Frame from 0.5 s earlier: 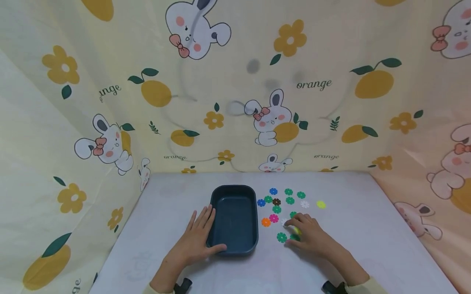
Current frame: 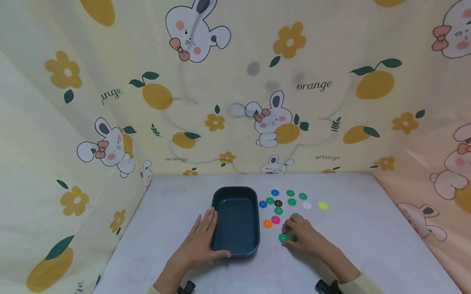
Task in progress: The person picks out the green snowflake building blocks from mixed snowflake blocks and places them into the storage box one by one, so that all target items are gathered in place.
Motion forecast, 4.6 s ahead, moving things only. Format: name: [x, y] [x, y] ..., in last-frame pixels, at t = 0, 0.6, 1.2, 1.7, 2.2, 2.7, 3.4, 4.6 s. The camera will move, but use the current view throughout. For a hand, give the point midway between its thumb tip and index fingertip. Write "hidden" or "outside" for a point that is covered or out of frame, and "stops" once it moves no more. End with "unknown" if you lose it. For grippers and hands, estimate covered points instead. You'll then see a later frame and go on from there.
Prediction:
green snowflake block: [283, 238] [277, 236] [258, 214] [237, 218] [226, 227] [224, 233] stops
right hand: [286, 239] [282, 232] [266, 213] [244, 216] [232, 223] [230, 229] [230, 219] [296, 227]

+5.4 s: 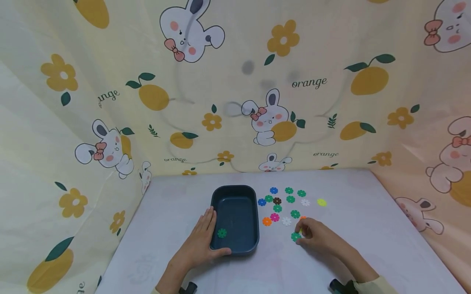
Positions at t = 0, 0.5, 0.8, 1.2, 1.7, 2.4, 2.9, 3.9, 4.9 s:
green snowflake block: [296, 237] [292, 237] [284, 235] [266, 216] [244, 211] [227, 215] [224, 221] stops
right hand: [300, 238] [296, 237] [290, 232] [272, 215] [251, 209] [233, 213] [229, 218] [240, 207] [289, 205]

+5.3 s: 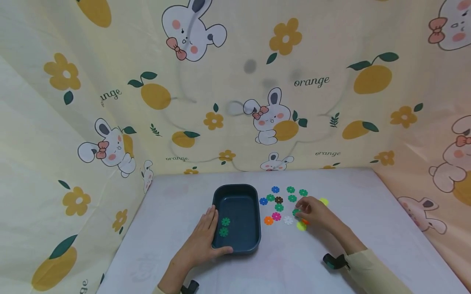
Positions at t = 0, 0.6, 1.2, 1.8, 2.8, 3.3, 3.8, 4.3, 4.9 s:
green snowflake block: [297, 212] [297, 213] [291, 208] [266, 197] [230, 202] [229, 206] [225, 210] stops
right hand: [299, 212] [301, 214] [295, 206] [272, 196] [236, 200] [235, 204] [233, 207] [234, 201] [261, 191]

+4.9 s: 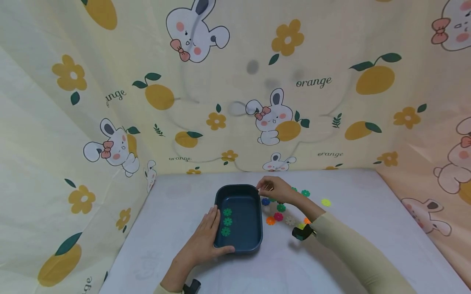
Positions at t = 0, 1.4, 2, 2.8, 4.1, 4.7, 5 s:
green snowflake block: [281, 207] [281, 207] [283, 207] [256, 196] [231, 203] stops
right hand: [263, 191] [286, 208] [288, 205] [263, 194] [237, 201] [235, 200] [237, 195]

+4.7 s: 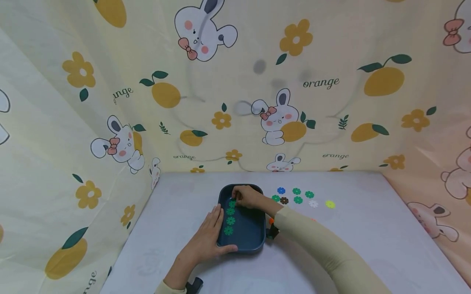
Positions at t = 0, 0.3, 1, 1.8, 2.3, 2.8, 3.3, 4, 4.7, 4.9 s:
green snowflake block: [276, 198] [276, 198] [276, 198] [276, 198] [276, 197] [277, 195] [271, 193] [250, 206] [241, 221] [240, 225]
right hand: [238, 200] [241, 195] [274, 190] [280, 198] [281, 198] [283, 193] [278, 192] [257, 203] [245, 217] [245, 220]

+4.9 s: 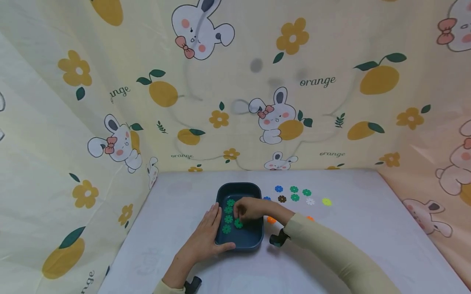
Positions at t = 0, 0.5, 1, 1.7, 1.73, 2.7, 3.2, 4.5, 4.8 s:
green snowflake block: [295, 197] [295, 197] [295, 197] hidden hidden [294, 198] [292, 197] [242, 210] [239, 214]
right hand: [243, 218] [241, 223] [242, 213] [278, 194] [280, 194] [299, 198] [297, 195] [248, 207] [243, 210]

